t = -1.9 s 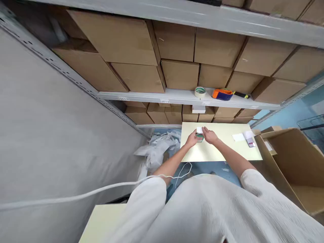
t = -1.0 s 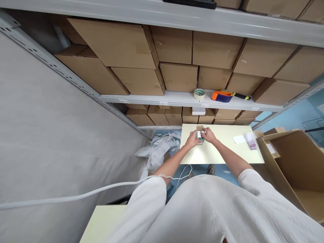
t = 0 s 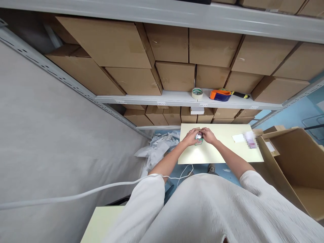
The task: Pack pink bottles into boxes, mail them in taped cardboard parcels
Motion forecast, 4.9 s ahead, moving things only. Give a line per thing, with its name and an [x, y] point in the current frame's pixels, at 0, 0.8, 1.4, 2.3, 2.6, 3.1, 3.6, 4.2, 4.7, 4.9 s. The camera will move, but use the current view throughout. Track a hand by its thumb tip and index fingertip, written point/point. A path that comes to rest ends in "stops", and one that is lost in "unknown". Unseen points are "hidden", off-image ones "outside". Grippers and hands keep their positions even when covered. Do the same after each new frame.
small green and white product box: [199, 138] [197, 140] [197, 142] [200, 145] [199, 149] stops
pink bottle: hidden hidden [197, 135] [203, 128] [199, 127] stops
left hand: [197, 140]/[200, 134] [197, 141]/[196, 137] [197, 140]/[197, 131] [203, 137]/[200, 128] [203, 135]/[200, 129] [203, 138]/[201, 128] [202, 137]/[199, 126] [204, 138]/[201, 127] [201, 131]/[201, 129] [199, 128]/[201, 131]
right hand: [204, 134]/[199, 133] [198, 137]/[198, 134] [198, 138]/[199, 132] [205, 120]/[212, 117] [203, 127]/[204, 121] [200, 130]/[201, 128] [200, 133]/[202, 130] [200, 133]/[204, 130] [203, 131]/[205, 127] [203, 130]/[204, 127]

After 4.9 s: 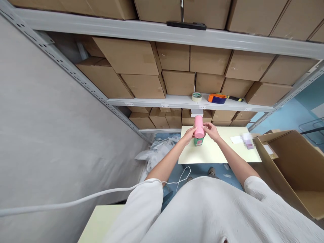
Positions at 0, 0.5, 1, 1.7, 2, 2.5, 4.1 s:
pink bottle: [199, 127] [197, 127] [197, 127] [203, 133] [205, 128] [202, 128] [198, 134]
left hand: [198, 126]/[200, 129] [202, 134]/[197, 127] [198, 135]/[196, 127] [200, 140]/[202, 131] [194, 135]/[197, 129] [199, 137]/[197, 131] [195, 136]/[192, 136]
right hand: [201, 127]/[203, 125] [200, 128]/[201, 126] [199, 131]/[197, 119] [206, 134]/[203, 126] [208, 126]/[209, 120] [205, 128]/[207, 121] [196, 136]/[198, 129]

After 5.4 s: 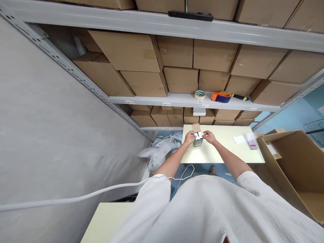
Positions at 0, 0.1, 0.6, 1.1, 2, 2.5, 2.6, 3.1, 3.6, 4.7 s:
small green and white product box: [198, 138] [198, 139] [198, 139] [198, 139] [198, 138] [191, 130] [189, 129] [187, 126] [187, 126] [190, 125]
left hand: [196, 136]/[194, 132] [195, 136]/[194, 131] [197, 139]/[195, 135] [196, 139]/[196, 135] [195, 141]/[197, 134] [188, 136]/[190, 127] [187, 135]/[188, 126] [185, 133]/[186, 124] [190, 136]/[189, 127] [214, 134]/[215, 129]
right hand: [202, 136]/[203, 134] [203, 136]/[203, 133] [201, 137]/[200, 132] [202, 137]/[200, 135] [202, 140]/[200, 136] [194, 131]/[192, 128] [192, 129]/[190, 126] [190, 128]/[188, 124] [202, 128]/[200, 125] [223, 101]/[221, 98]

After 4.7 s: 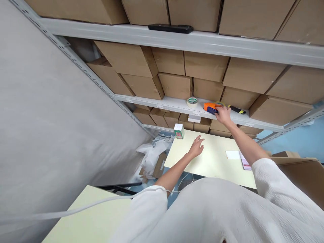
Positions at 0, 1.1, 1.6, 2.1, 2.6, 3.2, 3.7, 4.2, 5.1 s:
orange and blue tape dispenser: [213, 109] [231, 168] [232, 166] stops
left hand: [202, 146]/[204, 140] [209, 167]/[213, 163] [216, 166]/[220, 162] [220, 168]/[223, 163] [204, 179]/[207, 173] [167, 213]/[166, 200] outside outside unknown
right hand: [215, 113]/[215, 109] [231, 173]/[232, 170] [231, 170]/[232, 169] [234, 166]/[233, 166] [216, 171]/[215, 169] [176, 195]/[175, 194] [157, 240]/[156, 238] outside outside

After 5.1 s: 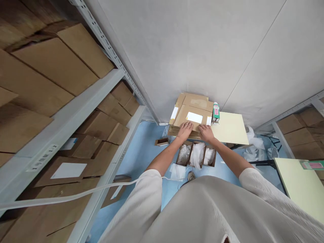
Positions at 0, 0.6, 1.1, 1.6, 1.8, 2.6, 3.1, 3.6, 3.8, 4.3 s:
brown cardboard mailing box with white labels: [194, 117] [215, 115] [264, 147] [308, 189] [323, 204] [317, 192] [306, 190] [305, 191] [306, 191] [303, 188]
left hand: [190, 131]/[196, 124] [211, 128]/[218, 122] [261, 159]/[270, 157] [301, 196]/[309, 200] [311, 205]/[323, 214] [303, 188]/[307, 191] [292, 187]/[295, 190] [288, 183]/[293, 184] [290, 183]/[294, 183] [287, 178]/[291, 178]
right hand: [200, 133]/[197, 127] [221, 131]/[217, 122] [271, 166]/[266, 156] [312, 210]/[308, 198] outside/[319, 211] [312, 200]/[312, 197] [309, 199]/[310, 196] [307, 201]/[311, 199] [303, 200]/[303, 197] [302, 199]/[301, 198]

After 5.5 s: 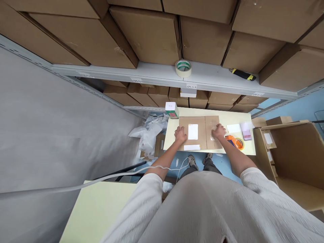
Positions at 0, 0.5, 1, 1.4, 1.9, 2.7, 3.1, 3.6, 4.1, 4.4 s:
brown cardboard mailing box with white labels: [199, 132] [203, 128] [204, 125] [204, 129] [204, 129] [203, 128] [207, 130] [203, 134] stops
left hand: [186, 135]/[184, 128] [188, 124]/[180, 119] unknown
right hand: [213, 130]/[217, 126] [220, 127]/[229, 121] [224, 125]/[221, 118] [222, 128]/[219, 125] [223, 123]/[221, 118] [215, 128]/[217, 122] [220, 129]/[221, 123] [216, 134]/[216, 128] [215, 133]/[215, 127] [226, 137]/[227, 132]

